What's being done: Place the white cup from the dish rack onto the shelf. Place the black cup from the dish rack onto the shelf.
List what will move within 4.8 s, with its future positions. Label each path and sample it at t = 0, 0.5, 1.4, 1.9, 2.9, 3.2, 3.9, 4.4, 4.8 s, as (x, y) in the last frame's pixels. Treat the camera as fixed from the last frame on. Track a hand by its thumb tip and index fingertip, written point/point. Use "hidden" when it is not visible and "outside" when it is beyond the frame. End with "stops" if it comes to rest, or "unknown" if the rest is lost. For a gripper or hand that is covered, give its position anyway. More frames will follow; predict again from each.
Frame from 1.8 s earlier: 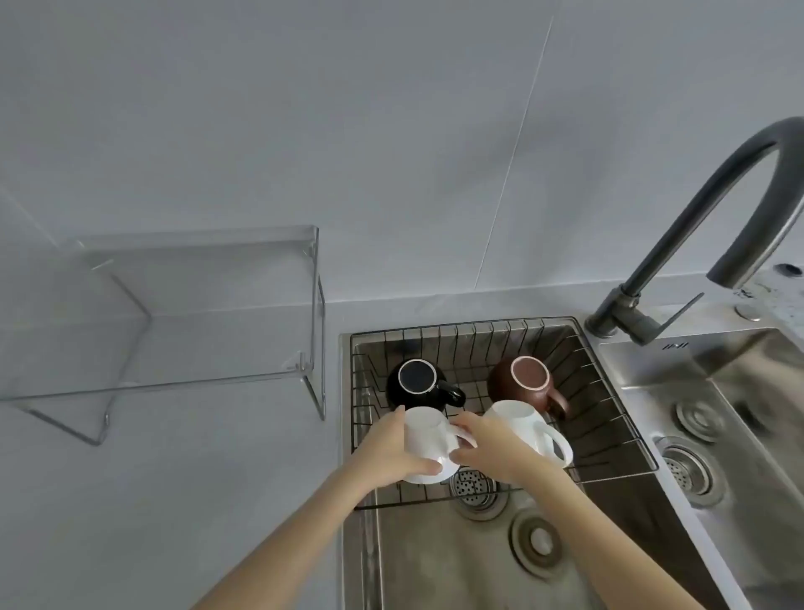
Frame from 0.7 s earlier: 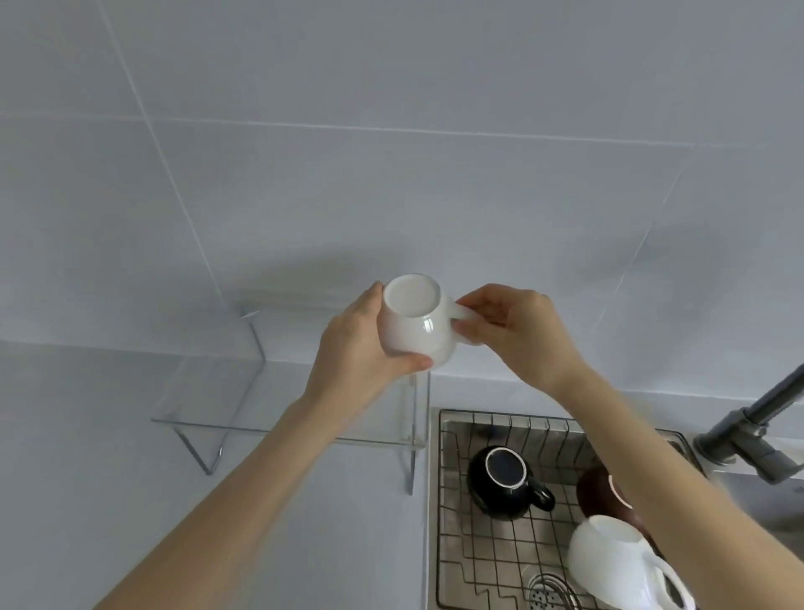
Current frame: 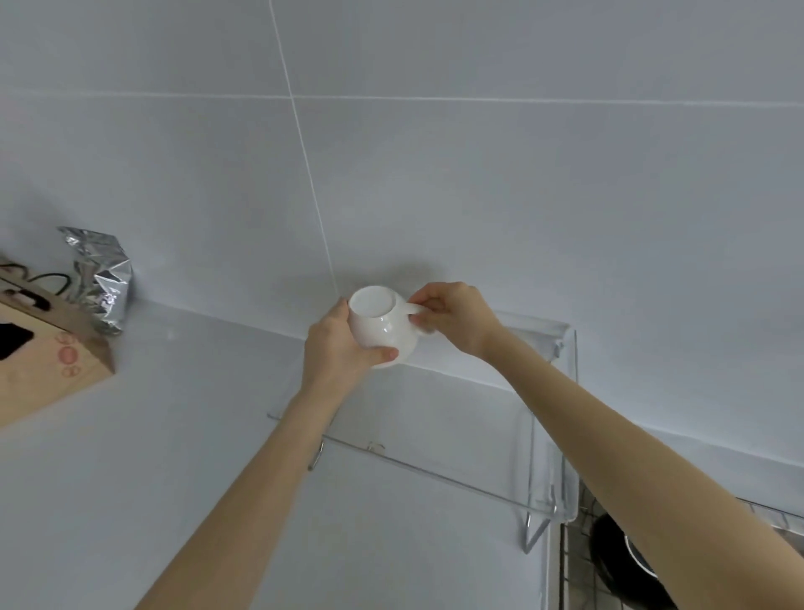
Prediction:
black ceramic cup: (624, 561) (624, 561) (624, 561) (648, 561) (533, 380) (381, 374) (339, 383) (340, 388) (335, 383)
left hand: (401, 354)/(369, 312) (391, 346)/(361, 315) outside/(777, 504) (660, 606)/(640, 501) (548, 431)/(537, 328) (379, 419)/(380, 330) (322, 413)/(337, 346) (364, 417)/(364, 320) outside/(769, 507)
right hand: (419, 318)/(410, 312) (410, 313)/(399, 303) (731, 504)/(713, 470) (699, 601)/(698, 591) (602, 407)/(599, 407) (425, 385)/(427, 389) (372, 385)/(376, 389) (500, 423)/(507, 365) outside

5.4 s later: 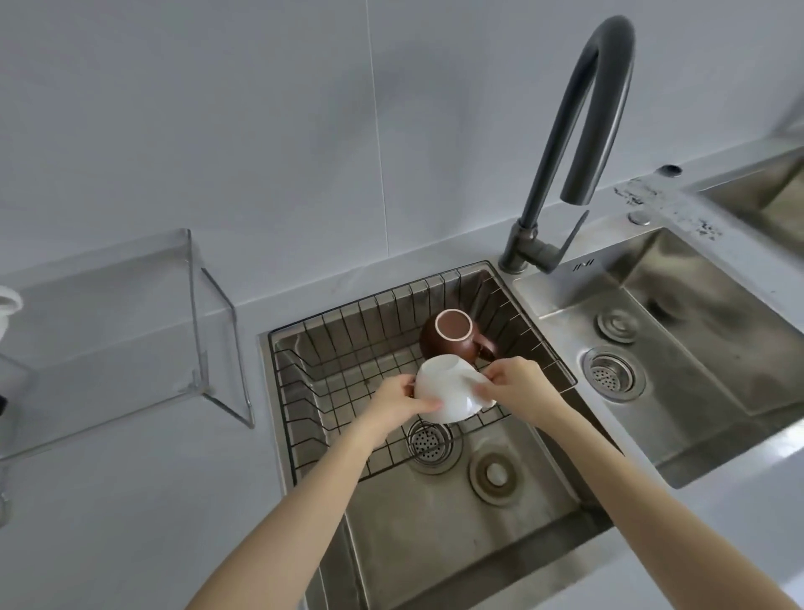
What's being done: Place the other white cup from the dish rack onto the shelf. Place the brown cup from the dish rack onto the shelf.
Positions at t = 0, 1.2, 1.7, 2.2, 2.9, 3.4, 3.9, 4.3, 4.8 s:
white ceramic cup: (450, 387) (77, 268) (95, 281) (105, 277) stops
brown ceramic cup: (452, 336) (452, 336) (452, 336) (452, 336) (453, 338) (443, 332) (240, 268) (58, 346) (85, 366)
left hand: (444, 408)/(433, 386) (77, 288)/(67, 280) (98, 298)/(84, 282) (148, 261)/(74, 199) (447, 350)/(429, 307) (439, 348)/(421, 299) (245, 302)/(187, 224) (58, 378)/(1, 317) (63, 396)/(43, 346)
right hand: (480, 389)/(485, 394) (105, 264)/(134, 269) (141, 277)/(161, 280) (185, 244)/(185, 201) (476, 342)/(477, 320) (467, 343)/(468, 333) (286, 270)/(285, 259) (109, 335)/(96, 330) (129, 354)/(133, 344)

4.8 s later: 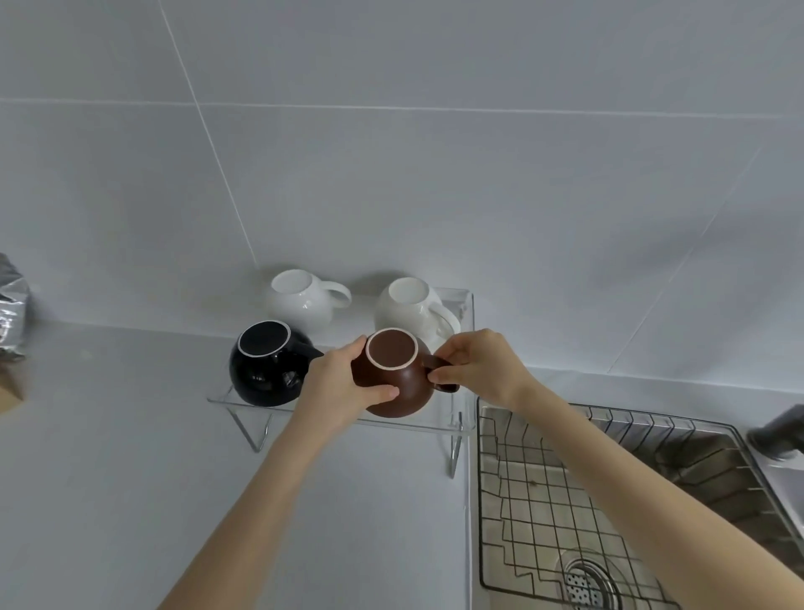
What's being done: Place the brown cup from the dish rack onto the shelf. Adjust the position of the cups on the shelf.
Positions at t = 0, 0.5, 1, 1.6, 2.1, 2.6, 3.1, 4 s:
white ceramic cup: (412, 309) (412, 309) (412, 309) (414, 304) (414, 302) (414, 300) (398, 287) (398, 287)
left hand: (403, 395)/(384, 348) (406, 392)/(385, 356) (396, 312)/(371, 284) (417, 325)/(404, 296) (414, 321)/(407, 295) (403, 314)/(386, 265) (302, 309)/(282, 298) (288, 317)/(291, 291)
right hand: (434, 380)/(436, 373) (436, 374)/(435, 368) (471, 305)/(465, 298) (456, 316)/(449, 307) (458, 314)/(450, 303) (448, 318)/(447, 289) (348, 288)/(346, 280) (341, 302)/(350, 297)

